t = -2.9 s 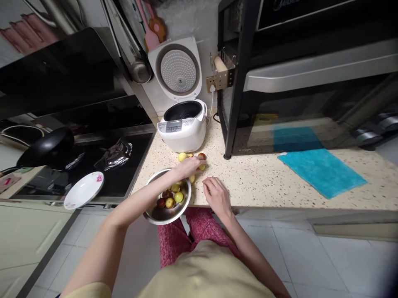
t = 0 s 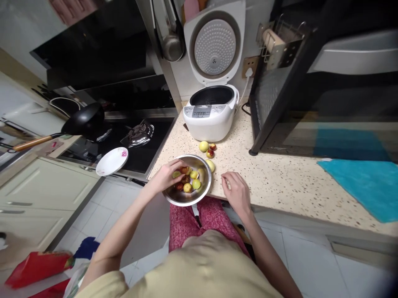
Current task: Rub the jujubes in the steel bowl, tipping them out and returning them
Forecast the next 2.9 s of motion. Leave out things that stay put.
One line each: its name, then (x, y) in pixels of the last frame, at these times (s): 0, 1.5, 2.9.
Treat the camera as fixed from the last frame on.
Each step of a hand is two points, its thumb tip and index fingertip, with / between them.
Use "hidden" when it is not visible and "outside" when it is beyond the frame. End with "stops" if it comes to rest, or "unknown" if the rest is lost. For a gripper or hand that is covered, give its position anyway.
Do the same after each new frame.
large red-brown jujube: (185, 170) (183, 179) hidden
left hand: (183, 174)/(188, 169) (179, 189)/(184, 191) (181, 195)/(186, 185)
right hand: (224, 178)/(220, 179) (218, 159)/(212, 156) (196, 176)/(191, 174)

